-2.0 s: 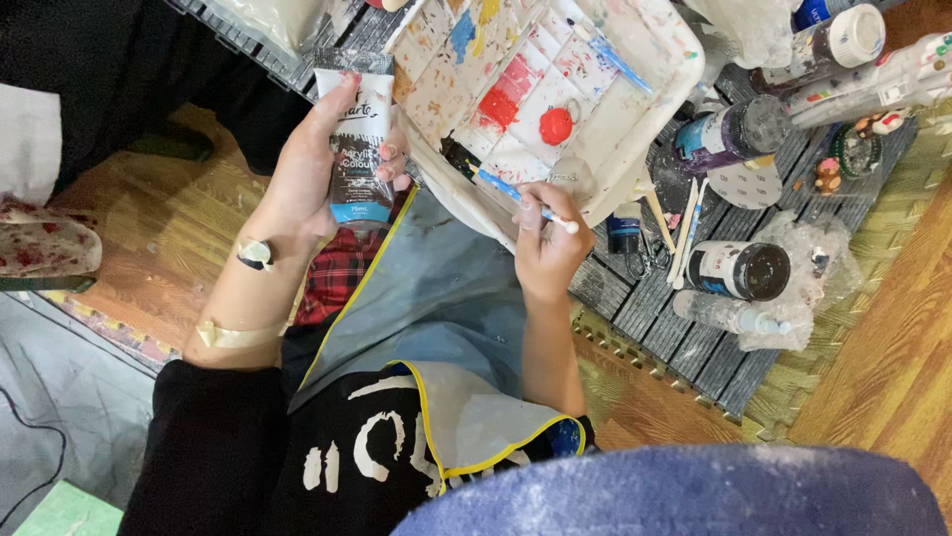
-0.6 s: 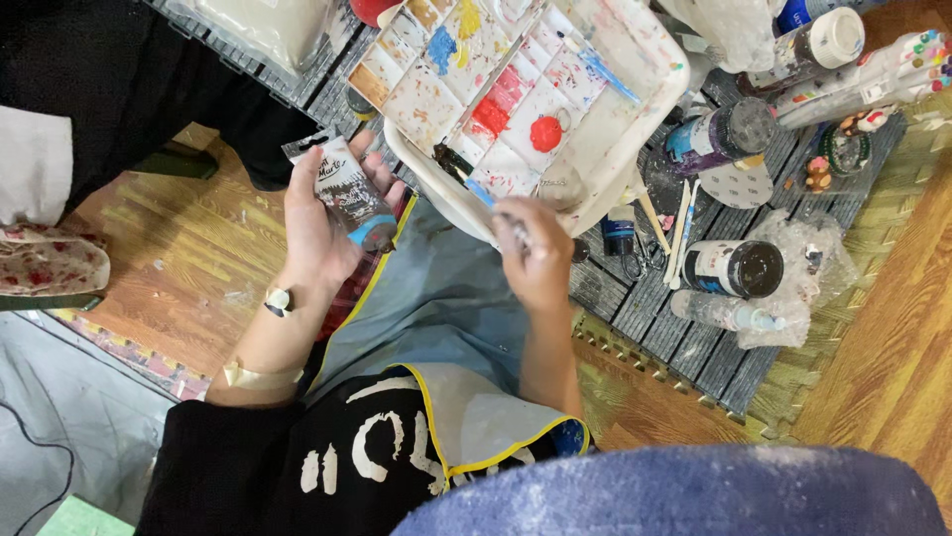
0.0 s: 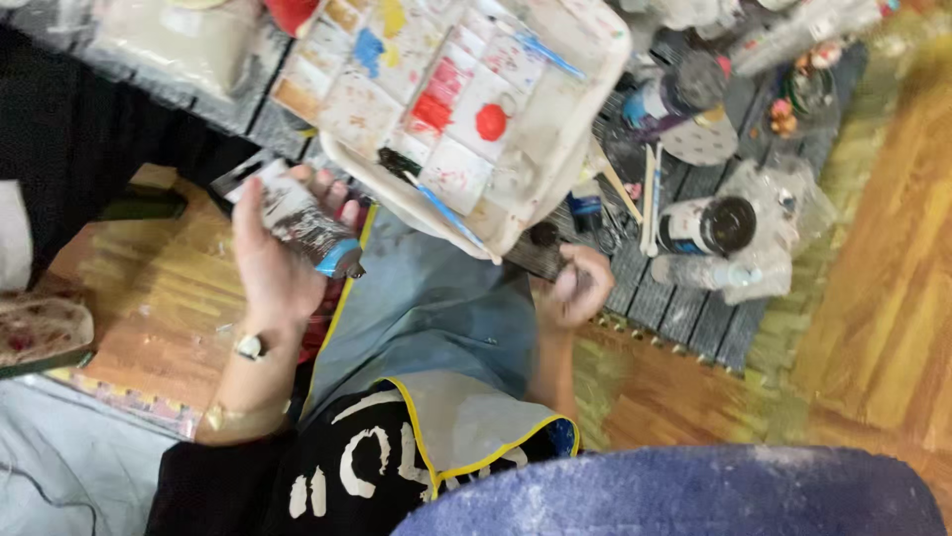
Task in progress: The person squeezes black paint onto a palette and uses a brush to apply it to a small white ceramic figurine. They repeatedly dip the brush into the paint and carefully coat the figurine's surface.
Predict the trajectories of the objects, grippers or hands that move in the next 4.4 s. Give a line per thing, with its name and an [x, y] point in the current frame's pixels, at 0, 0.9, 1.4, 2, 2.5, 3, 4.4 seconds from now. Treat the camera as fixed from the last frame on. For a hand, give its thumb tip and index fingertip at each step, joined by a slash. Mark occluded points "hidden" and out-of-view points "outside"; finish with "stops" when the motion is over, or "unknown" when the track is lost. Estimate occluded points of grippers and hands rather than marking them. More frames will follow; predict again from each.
acrylic paint tube: [295, 217] [458, 217] [452, 213] [457, 238] [426, 222] [163, 151] [276, 122]
black tube cap: [544, 235] [553, 235] [526, 235] [532, 243] [511, 215] [257, 101] hidden
blue and white paintbrush: [449, 216] [449, 216] [449, 216] [449, 216] [449, 216] [449, 216] [480, 198]
left hand: [249, 181]/[301, 178] [436, 211]/[443, 186] [449, 213]/[440, 185] [457, 236]/[450, 218] [433, 219]/[437, 206] [170, 147]/[147, 126] [393, 199]/[373, 172]
right hand: [567, 263]/[583, 249] [545, 254]/[573, 213] [525, 251]/[539, 217] [532, 228]/[526, 228] [514, 228]/[520, 201] [530, 237]/[528, 216] [510, 187]/[492, 190]

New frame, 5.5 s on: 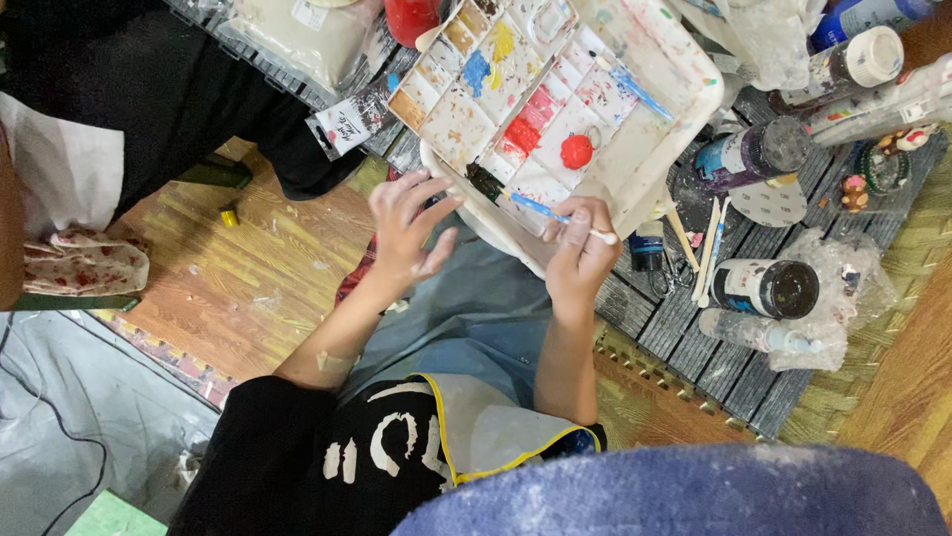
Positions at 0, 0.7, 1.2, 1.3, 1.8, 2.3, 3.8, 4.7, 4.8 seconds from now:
blue and white paintbrush: [555, 214] [551, 221] [548, 210] [547, 210] [549, 218] [550, 212] [531, 211] [546, 219] [538, 218]
left hand: [453, 229]/[452, 200] [462, 212]/[460, 204] [461, 210]/[457, 203] [460, 209]/[457, 202] [456, 207]/[457, 202] stops
right hand: [583, 205]/[561, 211] [578, 212]/[554, 218] [573, 204]/[553, 204] [572, 206]/[553, 205] [578, 212]/[556, 215] [576, 208]/[555, 209] [552, 210]/[538, 209] [571, 211]/[549, 211] [560, 211]/[542, 212]

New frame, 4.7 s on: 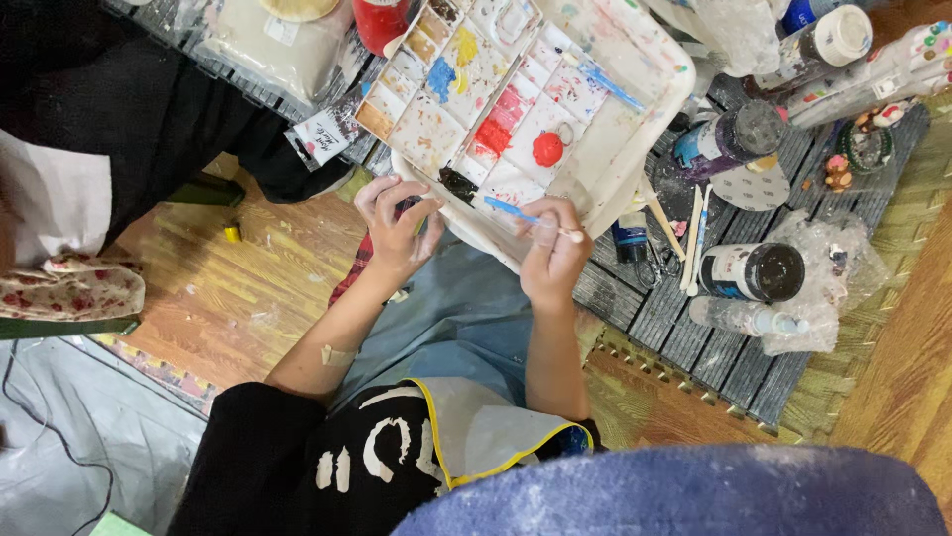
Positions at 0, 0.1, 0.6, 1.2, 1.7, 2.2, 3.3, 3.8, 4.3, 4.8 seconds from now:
right hand: [550, 207]/[529, 209] [540, 209]/[522, 210] [530, 205]/[518, 204] [545, 201]/[525, 202] [542, 203]/[526, 200] [538, 202]/[523, 199] [544, 210]/[528, 209] [537, 217]/[526, 218] [537, 207]/[525, 206] [534, 219]/[526, 213]

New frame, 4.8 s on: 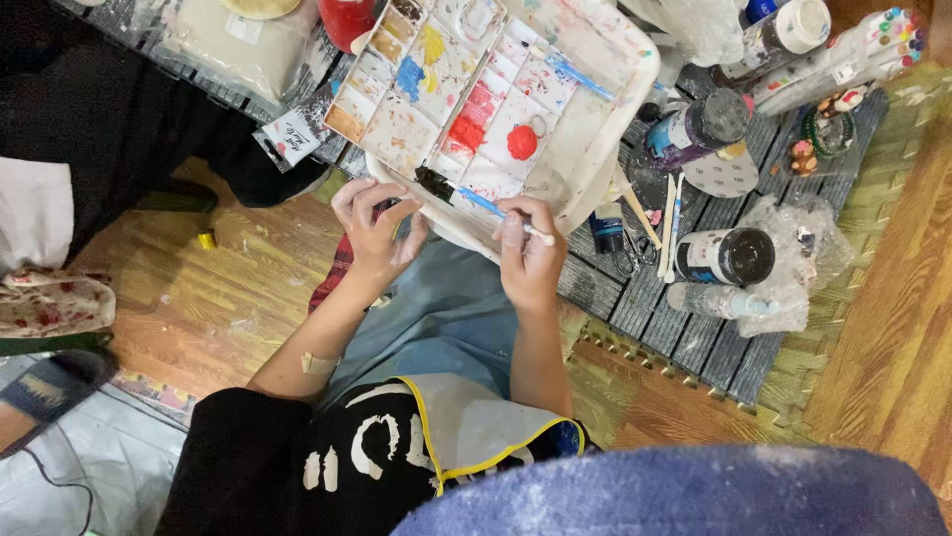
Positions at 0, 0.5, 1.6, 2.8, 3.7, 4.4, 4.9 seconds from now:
blue and white paintbrush: [498, 213] [540, 235] [591, 262] [583, 263] [589, 256] stops
left hand: [420, 208]/[416, 203] [478, 254]/[480, 252] [529, 300]/[540, 293] stops
right hand: [514, 212]/[506, 207] [554, 235]/[549, 230] [609, 260]/[598, 258] [600, 260]/[588, 259] [605, 256]/[593, 254] stops

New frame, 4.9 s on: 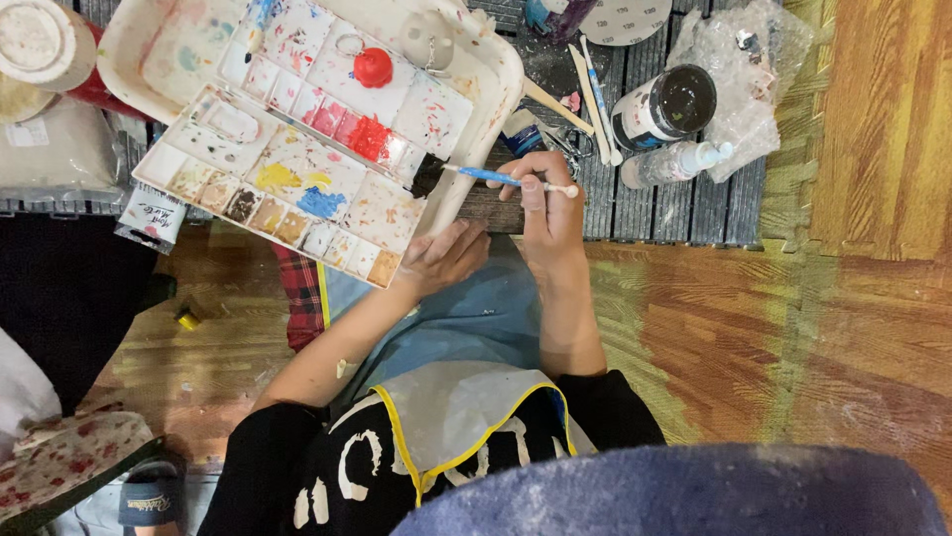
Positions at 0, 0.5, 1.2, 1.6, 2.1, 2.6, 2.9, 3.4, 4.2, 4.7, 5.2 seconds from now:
blue and white paintbrush: [507, 179] [497, 172] [495, 164] [487, 174] [482, 190] [481, 205] [484, 195] [474, 191] [444, 202] [425, 211] [448, 199]
white folding paint palette: [306, 138] [306, 138] [293, 140] [287, 136] [287, 138] [290, 139] [291, 141] [284, 136] [264, 133] stops
white plastic tray: [317, 89] [317, 89] [317, 89] [308, 102] [303, 104] [304, 104] [302, 109] [307, 112] [294, 122] [291, 121] [300, 114]
left hand: [485, 243]/[481, 235] [405, 288]/[393, 307] [384, 247]/[342, 241] [377, 236]/[342, 235] [382, 229]/[341, 222] [390, 230]/[350, 222] [395, 236]/[355, 226] [340, 259]/[273, 222] [300, 228]/[251, 158] [279, 248]/[272, 162] [256, 245]/[247, 176]
right hand: [526, 172]/[515, 174] [515, 156]/[503, 164] [522, 143]/[504, 152] [509, 158]/[498, 167] [495, 179]/[490, 182] [497, 195]/[491, 197] [505, 185]/[499, 185] [503, 193]/[496, 183] [465, 202]/[459, 192] [442, 212]/[434, 206] [470, 193]/[459, 189]

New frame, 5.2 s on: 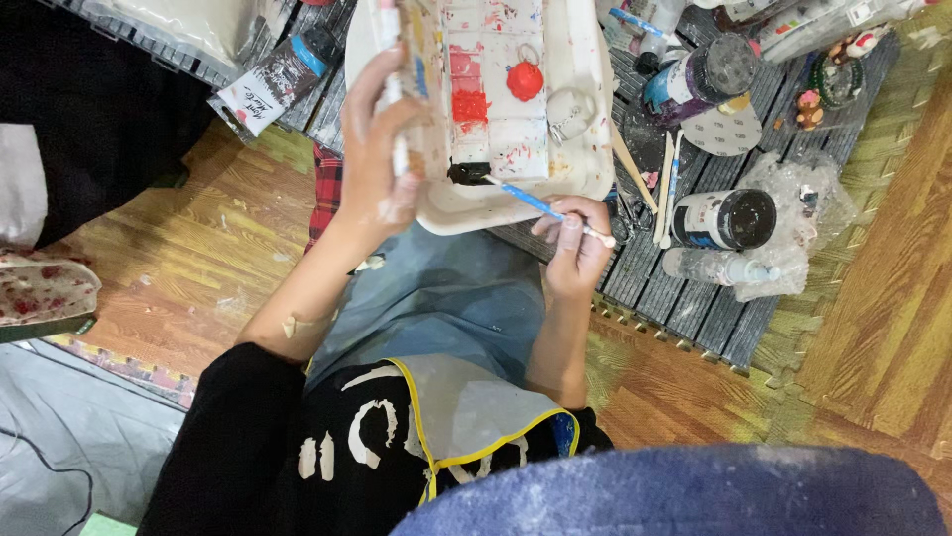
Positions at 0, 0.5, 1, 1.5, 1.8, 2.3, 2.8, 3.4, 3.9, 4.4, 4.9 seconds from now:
blue and white paintbrush: [547, 210] [536, 212] [531, 206] [552, 203] [537, 202] [527, 184] [547, 175] [525, 179] [549, 176] [525, 209] [519, 205]
left hand: [414, 164]/[424, 106] [346, 153]/[342, 89] [422, 213]/[412, 195] [435, 232]/[443, 224] [422, 221]/[430, 215] [406, 212]/[408, 204] stops
right hand: [572, 213]/[560, 206] [555, 218]/[548, 208] [547, 212]/[542, 204] [567, 205]/[561, 198] [552, 205]/[548, 199] [541, 181]/[532, 178] [560, 166]/[553, 165] [540, 167]/[531, 171] [572, 166]/[561, 168] [535, 208]/[536, 208] [527, 207]/[528, 207]

